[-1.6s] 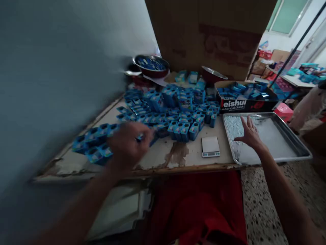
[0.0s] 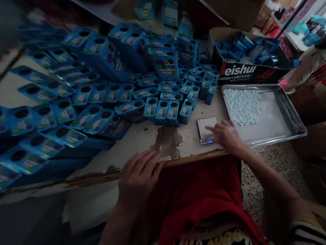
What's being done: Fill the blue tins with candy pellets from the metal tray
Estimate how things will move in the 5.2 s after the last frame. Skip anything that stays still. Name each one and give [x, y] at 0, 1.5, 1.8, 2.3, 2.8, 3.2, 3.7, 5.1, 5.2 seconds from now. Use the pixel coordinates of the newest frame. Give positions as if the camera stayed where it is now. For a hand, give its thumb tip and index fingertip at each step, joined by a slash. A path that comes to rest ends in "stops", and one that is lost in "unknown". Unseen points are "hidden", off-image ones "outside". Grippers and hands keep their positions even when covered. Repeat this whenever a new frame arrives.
blue candy tin: [211, 91] [222, 112] [217, 116] [210, 122] [210, 123] [210, 123] [210, 123] [240, 108] [244, 110]
left hand: [161, 160]/[163, 153] [162, 168]/[163, 166] [181, 160]/[182, 162] [171, 158]/[171, 162] [160, 155]/[156, 153] [170, 161]/[170, 159] [173, 158]/[177, 151] [232, 105]/[239, 104] [237, 104]/[243, 105]
right hand: [207, 137]/[206, 129] [228, 114]/[227, 112] [221, 118]/[221, 115] [214, 122]/[214, 122] [240, 110]/[243, 100] [225, 100]/[222, 94] [249, 106]/[255, 109] [247, 107]/[240, 110] [247, 108]/[242, 109]

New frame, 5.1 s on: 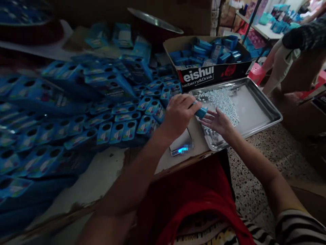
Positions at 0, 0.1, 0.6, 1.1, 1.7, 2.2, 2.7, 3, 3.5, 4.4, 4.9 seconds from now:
blue candy tin: [199, 111] [206, 111] [186, 112] [175, 134] [175, 134] [175, 134] [175, 134] [174, 133] [193, 120] [173, 131] [173, 131]
left hand: [192, 110]/[200, 106] [198, 107]/[206, 106] [192, 119]/[182, 112] [175, 146]/[162, 132] [90, 166]/[80, 171] [127, 155]/[117, 154] [167, 144]/[150, 134] [175, 139]/[162, 130] [187, 121]/[193, 115] [135, 152]/[121, 144] [122, 152]/[113, 143]
right hand: [215, 106]/[208, 110] [216, 106]/[210, 109] [210, 109]/[212, 110] [206, 116]/[209, 113] [180, 106]/[186, 103] [184, 110]/[189, 105] [205, 104]/[208, 102] [206, 112]/[206, 107] [201, 110]/[200, 115] [219, 122]/[223, 116] [217, 115]/[216, 114]

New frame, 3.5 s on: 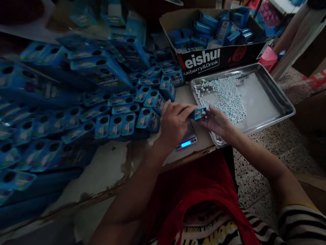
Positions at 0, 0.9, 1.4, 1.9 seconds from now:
blue candy tin: [198, 114] [175, 125] stops
left hand: [190, 113]/[197, 107] [135, 148]/[119, 140] [122, 148]/[110, 139] [180, 127]/[170, 117]
right hand: [206, 102]/[205, 107] [225, 115]/[229, 108] [223, 107]/[221, 106] [214, 106]/[213, 101]

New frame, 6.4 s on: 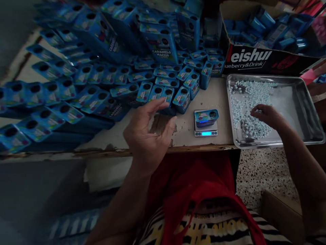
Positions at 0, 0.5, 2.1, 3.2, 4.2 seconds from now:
blue candy tin: [206, 118] [210, 115] [206, 114] [206, 114] [242, 108]
left hand: [174, 118]/[163, 99] [208, 118]/[204, 110] [166, 126]/[155, 112] [185, 126]/[176, 111] [231, 102]/[238, 101]
right hand: [249, 114]/[251, 115] [246, 103]/[243, 103] [246, 113]/[250, 112] [215, 97]/[218, 96] [245, 103]/[242, 105]

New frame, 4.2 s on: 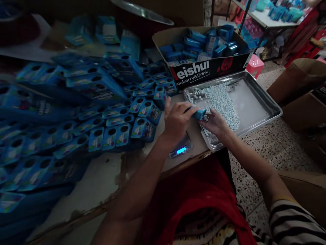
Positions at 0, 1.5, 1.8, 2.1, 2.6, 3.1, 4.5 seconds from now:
blue candy tin: [199, 114] [169, 136] [169, 136] [169, 136] [169, 136] [192, 120] [138, 149]
left hand: [191, 111]/[197, 107] [116, 168]/[97, 164] unknown
right hand: [207, 106]/[205, 108] [164, 120]/[176, 114] [162, 122]/[175, 116] [178, 114]/[186, 110] [207, 106]/[208, 105] [203, 108]/[197, 113] [188, 112]/[191, 110]

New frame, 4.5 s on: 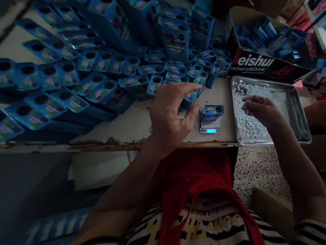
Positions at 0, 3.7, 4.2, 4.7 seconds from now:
left hand: [205, 105]/[200, 88] [212, 121]/[205, 105] [176, 126]/[172, 118] [195, 120]/[184, 102]
right hand: [243, 102]/[244, 101] [242, 125]/[248, 108] [239, 117]/[239, 118] unknown

